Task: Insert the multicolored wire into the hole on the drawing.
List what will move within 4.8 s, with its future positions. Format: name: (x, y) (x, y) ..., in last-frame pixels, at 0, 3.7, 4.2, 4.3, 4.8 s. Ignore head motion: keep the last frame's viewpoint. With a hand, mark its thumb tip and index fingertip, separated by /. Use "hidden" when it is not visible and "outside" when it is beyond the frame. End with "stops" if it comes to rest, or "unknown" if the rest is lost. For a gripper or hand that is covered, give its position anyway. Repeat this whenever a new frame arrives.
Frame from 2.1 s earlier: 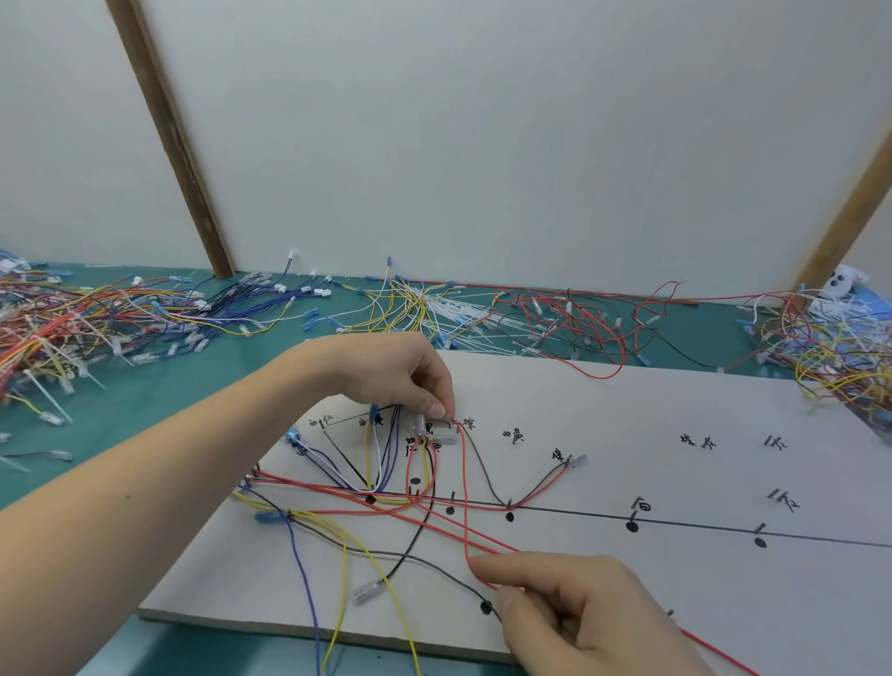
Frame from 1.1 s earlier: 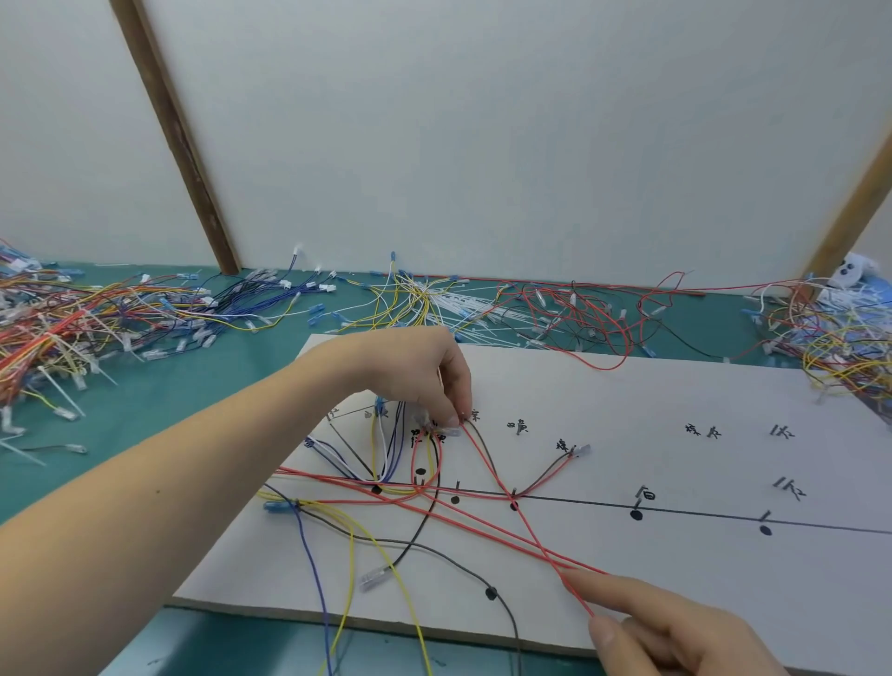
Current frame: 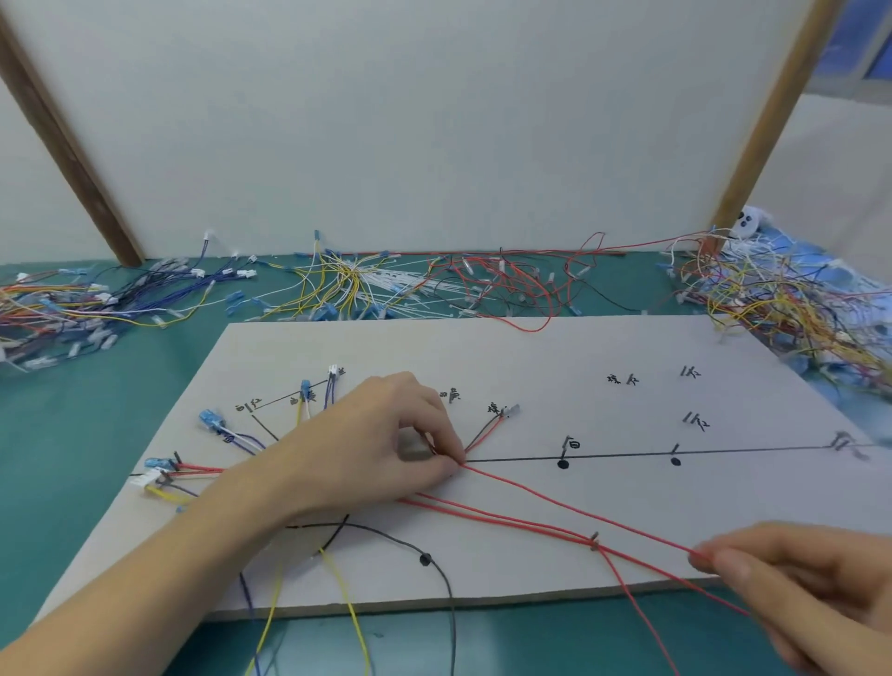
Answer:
blue, red and white wire: (248, 597) (248, 597) (314, 622) (283, 651) (358, 584)

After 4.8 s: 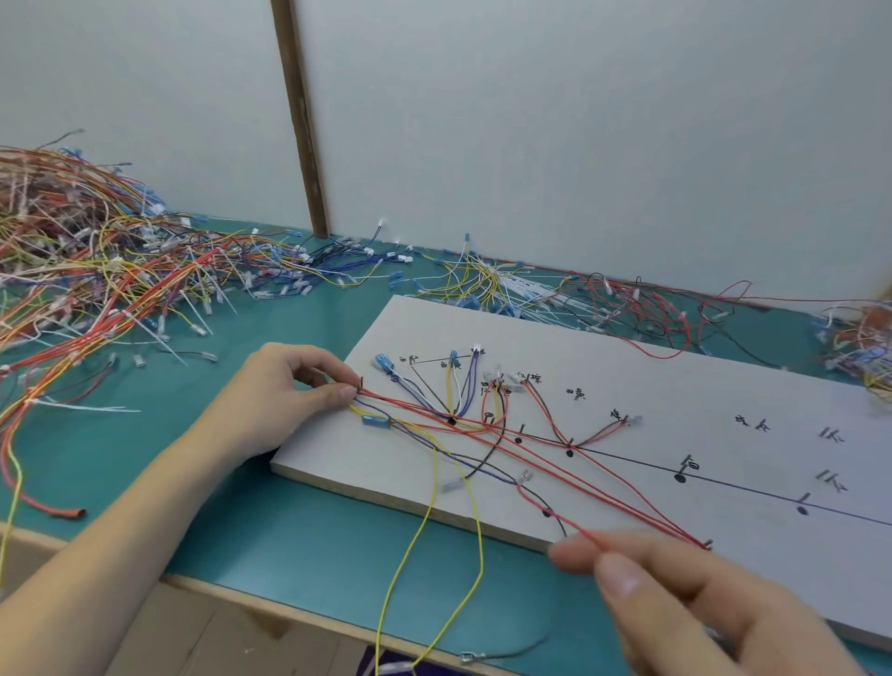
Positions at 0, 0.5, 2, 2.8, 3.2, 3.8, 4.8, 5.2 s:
blue, red and white wire: (527, 488) (588, 451) (513, 351) (497, 384) (440, 369) (440, 395) (427, 378) (475, 443)
left hand: (356, 391)/(359, 382) (439, 409)/(449, 394) (451, 407)/(463, 403) (449, 402)/(458, 398) (410, 320)/(417, 320) (402, 351)/(416, 351) (406, 354)/(414, 346) (436, 377)/(450, 375)
right hand: (566, 539)/(528, 558) (637, 435)/(619, 453) (510, 300)/(500, 309) (428, 325)/(421, 339) (430, 355)/(406, 341) (412, 364)/(407, 330) (466, 383)/(451, 389) (526, 467)/(490, 452)

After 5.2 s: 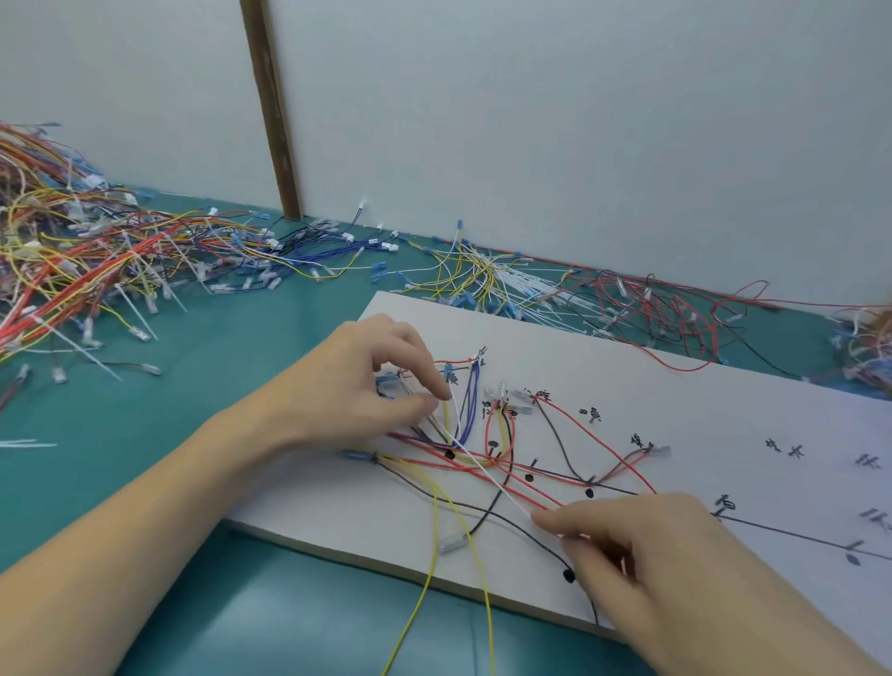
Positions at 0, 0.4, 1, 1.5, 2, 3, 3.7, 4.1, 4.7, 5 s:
long red wire: (620, 459) (620, 459) (620, 459) (686, 538) (686, 544) (684, 554) stops
blue, red and white wire: (467, 454) (484, 476) (599, 508) (630, 527) (630, 514) (654, 505) (657, 506) (694, 517) (519, 469) (517, 469)
left hand: (431, 402)/(450, 401) (451, 444)/(459, 444) (562, 430)/(608, 412) (585, 463)/(610, 479) (594, 480)/(623, 485) (598, 489)/(627, 498) (598, 487)/(651, 499) (643, 512)/(681, 507) (733, 575)/(726, 515) (753, 577)/(719, 527)

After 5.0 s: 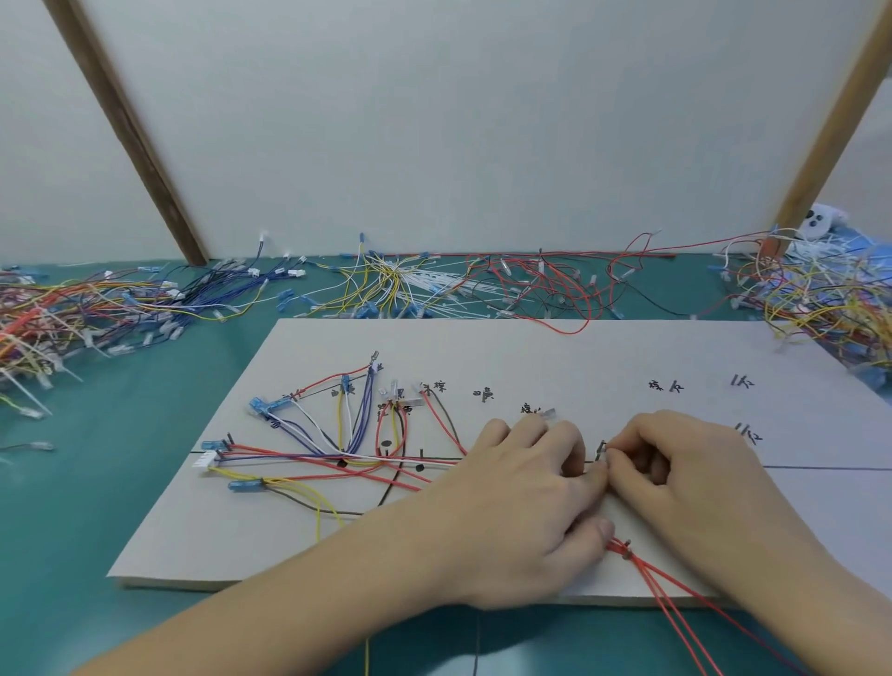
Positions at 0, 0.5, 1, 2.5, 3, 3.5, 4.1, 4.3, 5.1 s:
long yellow wire: (304, 614) (304, 614) (304, 614) (371, 498) (285, 610) outside (305, 457) (316, 498) (450, 457)
left hand: (606, 511)/(590, 473) (593, 503)/(585, 482) (230, 421)/(249, 409) (202, 451)/(212, 436) (209, 452)/(211, 436) (209, 452)/(215, 441) (205, 451)/(213, 438) (205, 452)/(215, 441) (203, 460)/(228, 469)
right hand: (609, 465)/(617, 477) (611, 455)/(611, 468) (553, 434)/(542, 447) (322, 493)/(339, 550) unknown

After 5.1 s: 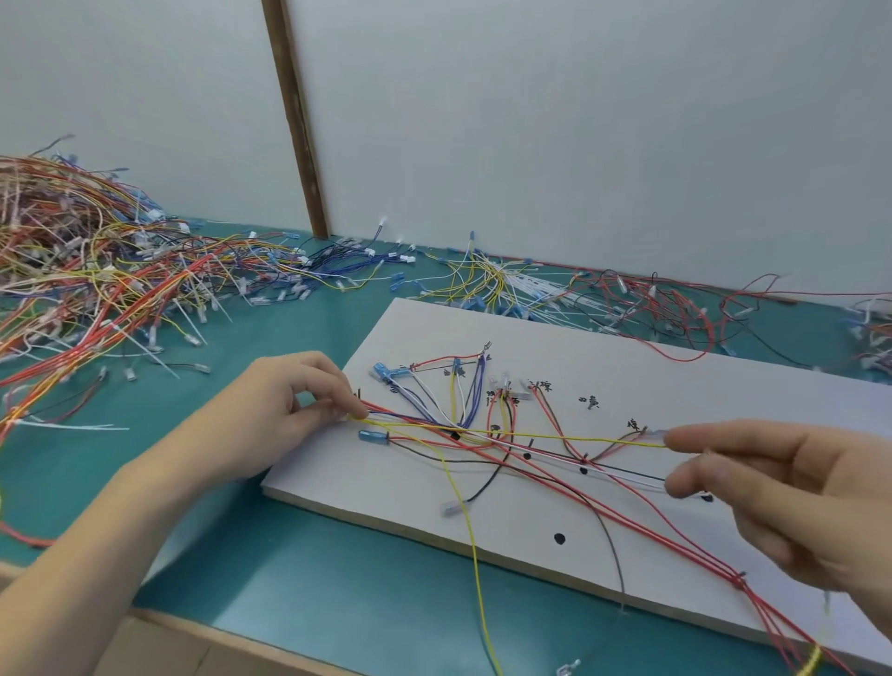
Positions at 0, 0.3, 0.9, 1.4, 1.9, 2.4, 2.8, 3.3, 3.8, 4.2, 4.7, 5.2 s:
long yellow wire: (613, 442) (625, 479) (639, 487) (639, 473) (635, 463) (641, 463) (642, 476) (619, 416) (594, 422) (585, 403) (590, 441) hidden
left hand: (339, 406)/(366, 417) (345, 413)/(362, 417) (346, 428)/(369, 402) (470, 398)/(483, 390) (499, 387)/(510, 381) (569, 439)/(587, 424) (573, 453)/(585, 453) (575, 446)/(600, 439) (572, 450)/(604, 450) (561, 452)/(577, 450) (570, 447)/(598, 440) unknown
right hand: (723, 455)/(673, 417) (700, 471)/(684, 463) (688, 488)/(683, 495) (683, 467)/(680, 480) (675, 448)/(674, 457) (662, 447)/(669, 462) (661, 460)/(667, 470) (615, 404)/(664, 423) (591, 393)/(607, 399) (587, 426)/(589, 437) (580, 485)/(564, 472) unknown

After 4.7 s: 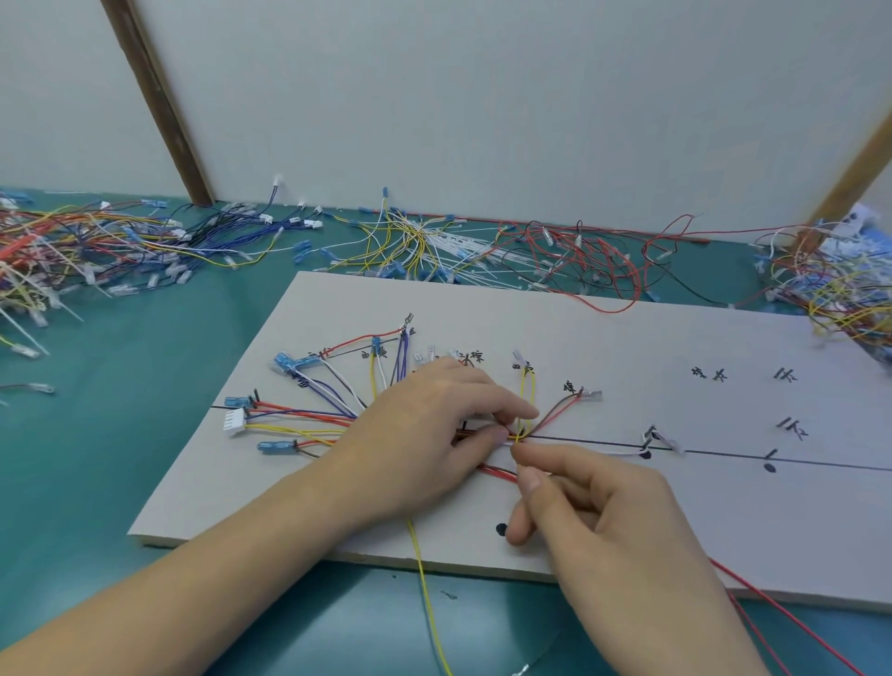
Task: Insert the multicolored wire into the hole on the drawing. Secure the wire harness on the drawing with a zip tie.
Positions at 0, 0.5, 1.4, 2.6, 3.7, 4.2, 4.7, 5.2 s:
long yellow wire: (527, 411) hidden hidden hidden hidden (563, 465) stops

